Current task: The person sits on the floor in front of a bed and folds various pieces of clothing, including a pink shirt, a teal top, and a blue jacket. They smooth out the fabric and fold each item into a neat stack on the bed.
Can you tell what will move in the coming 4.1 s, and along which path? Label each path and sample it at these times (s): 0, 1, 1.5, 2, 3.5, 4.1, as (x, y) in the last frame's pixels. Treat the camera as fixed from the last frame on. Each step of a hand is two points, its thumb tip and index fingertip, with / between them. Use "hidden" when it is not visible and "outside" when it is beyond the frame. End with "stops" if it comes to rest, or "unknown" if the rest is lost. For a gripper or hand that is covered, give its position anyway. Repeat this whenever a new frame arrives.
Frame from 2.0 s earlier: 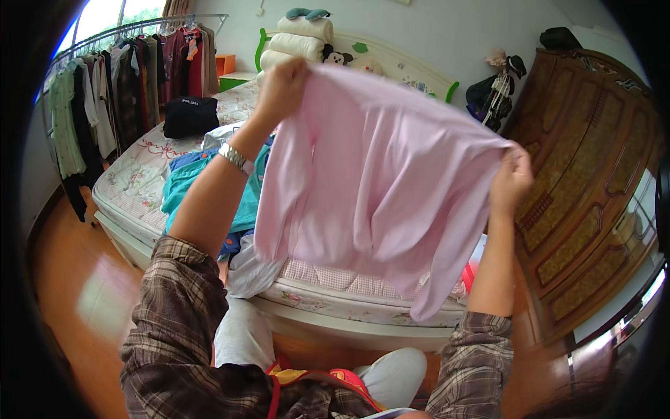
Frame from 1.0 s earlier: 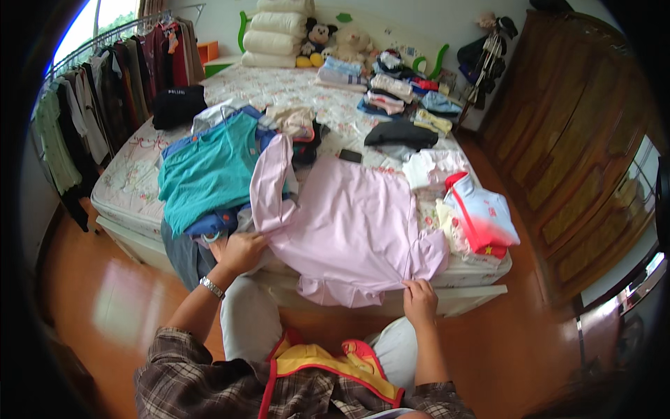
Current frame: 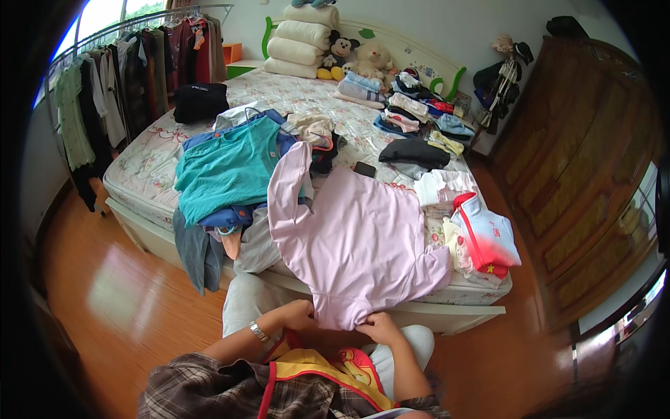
light pink hooded shirt: (361, 241) (362, 240) (353, 243) (361, 222) (354, 228) (366, 230)
left hand: (317, 325)/(310, 324) (318, 308)/(322, 319) (309, 298)/(313, 300) (316, 310)/(315, 313) (312, 270)/(308, 274) (308, 268)/(299, 270)
right hand: (357, 329)/(359, 324) (331, 304)/(329, 305) (348, 316)/(338, 321) (387, 253)/(366, 257) (372, 214)/(378, 202) (454, 250)/(462, 247)

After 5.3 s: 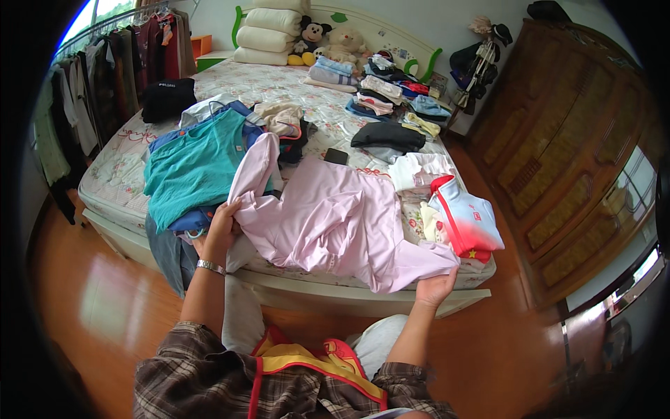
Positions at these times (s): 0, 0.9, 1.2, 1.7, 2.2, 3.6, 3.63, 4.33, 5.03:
light pink hooded shirt: (333, 222) (319, 215) (317, 214) (324, 216) (325, 218) (327, 218) (327, 217) (331, 222) (329, 216)
left hand: (239, 198)/(242, 205) (242, 201)/(249, 207) (238, 200)/(245, 200) (279, 243)/(270, 239) (314, 158)/(308, 162) (255, 222)/(263, 222) (260, 219)/(266, 219) (278, 234)/(279, 228) (280, 232)/(282, 226)
right hand: (457, 267)/(451, 250) (337, 278)/(340, 256) (347, 280)/(351, 258) (371, 271)/(373, 268) (395, 255)/(395, 255) (401, 259)/(399, 260) (402, 249)/(400, 251) (398, 193)/(402, 200) (372, 235)/(375, 220)

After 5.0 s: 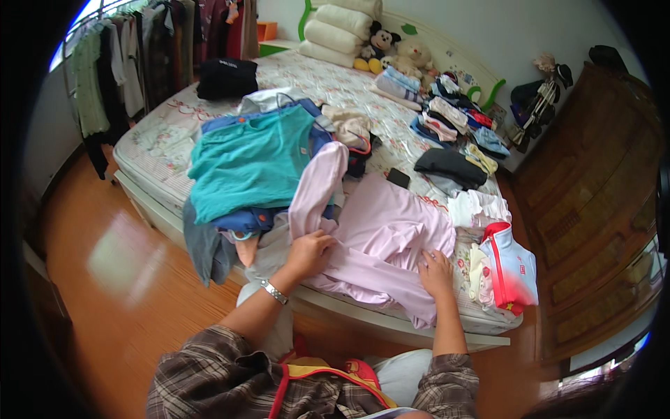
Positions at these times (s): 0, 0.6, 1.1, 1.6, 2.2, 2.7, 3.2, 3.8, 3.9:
light pink hooded shirt: (382, 241) (381, 243) (391, 245) (398, 247) (396, 251) (398, 262) (384, 252) (383, 249) (398, 254)
left hand: (329, 249)/(332, 244) (308, 203)/(293, 196) (342, 204)/(347, 196) (344, 276)/(358, 257) (339, 278)/(340, 270) (390, 234)/(385, 239) (224, 159)/(227, 171) (356, 226)/(341, 208) (394, 241)/(371, 224)
right hand: (419, 267)/(424, 252) (347, 281)/(353, 260) (352, 283)/(356, 263) (401, 305)/(406, 292) (437, 296)/(444, 295) (407, 274)/(423, 246) (466, 297)/(463, 292) (432, 316)/(429, 325) (431, 315)/(428, 325)

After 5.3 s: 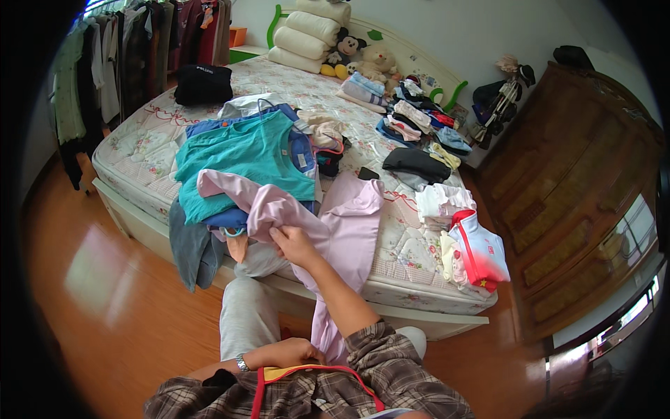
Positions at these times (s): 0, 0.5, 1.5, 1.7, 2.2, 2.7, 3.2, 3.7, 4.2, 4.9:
light pink hooded shirt: (340, 236) (333, 240) (336, 244) (330, 242) (326, 225) (326, 226) (327, 230) stops
left hand: (317, 370)/(324, 367) (299, 275)/(301, 264) (247, 211)/(250, 217) (230, 192)/(224, 203) (208, 187)/(198, 165) (234, 166)/(228, 181) (195, 182)/(199, 183) (221, 204)/(228, 187) (213, 151)/(211, 165) (215, 185)/(206, 189)
right hand: (275, 228)/(277, 240) (361, 248)/(362, 246) (352, 167)/(350, 172) (352, 187)/(352, 186) (310, 253)/(313, 231) (300, 256)/(308, 230) (297, 255)/(308, 227) (298, 254)/(309, 227) (302, 250)/(317, 224) (312, 251)/(319, 237)

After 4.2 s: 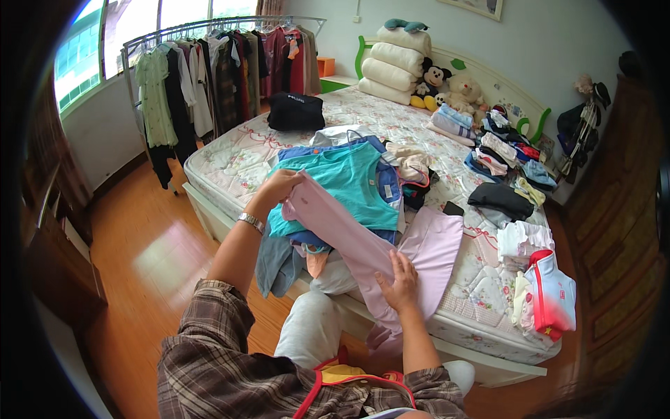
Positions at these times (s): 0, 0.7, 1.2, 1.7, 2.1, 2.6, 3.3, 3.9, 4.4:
light pink hooded shirt: (403, 260) (404, 262) (403, 263) (410, 272) (422, 274) (426, 281) (427, 273) (419, 268) (421, 267)
left hand: (302, 174)/(299, 187) (302, 205)/(293, 207) (303, 167)/(301, 170) (399, 176)/(398, 173) (483, 224)/(480, 226) (481, 222)/(478, 226) (456, 193)/(453, 195) (407, 266)/(408, 264) (411, 286)/(414, 270)
right hand: (376, 274)/(394, 252) (386, 276)/(394, 264) (374, 291)/(386, 270) (415, 279)/(421, 266) (417, 298)/(422, 286) (425, 297)/(430, 286) (426, 300)/(431, 290) (424, 301)/(428, 290) (449, 253)/(459, 238)

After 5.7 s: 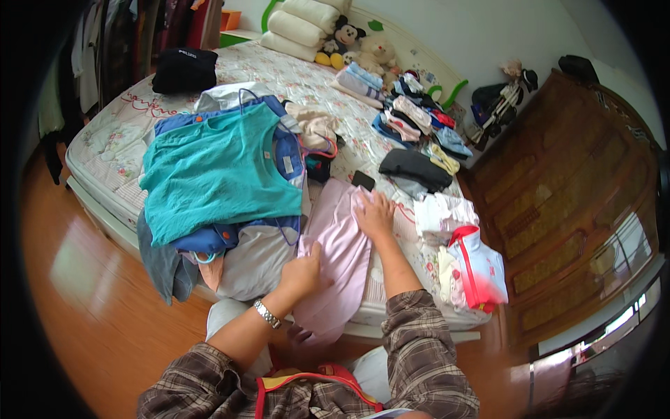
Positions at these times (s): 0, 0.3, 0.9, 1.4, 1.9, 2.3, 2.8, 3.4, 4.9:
light pink hooded shirt: (338, 253) (335, 261) (336, 258) (326, 267) (338, 297) (338, 240) (335, 243) (331, 248) (352, 278)
left hand: (328, 281)/(315, 242) (315, 277)/(312, 261) (298, 324)/(289, 308) (303, 373)/(307, 367) (322, 377)/(305, 384) (317, 228)/(328, 253) (332, 293)/(331, 265) (330, 315)/(335, 284) (315, 295)/(321, 289)
right hand: (356, 209)/(360, 193) (378, 285)/(376, 277) (309, 346)/(307, 334) (311, 375)/(305, 356) (355, 383)/(335, 367) (375, 235)/(347, 241) (360, 244)/(360, 236) (346, 228)/(345, 211) (367, 321)/(367, 307)

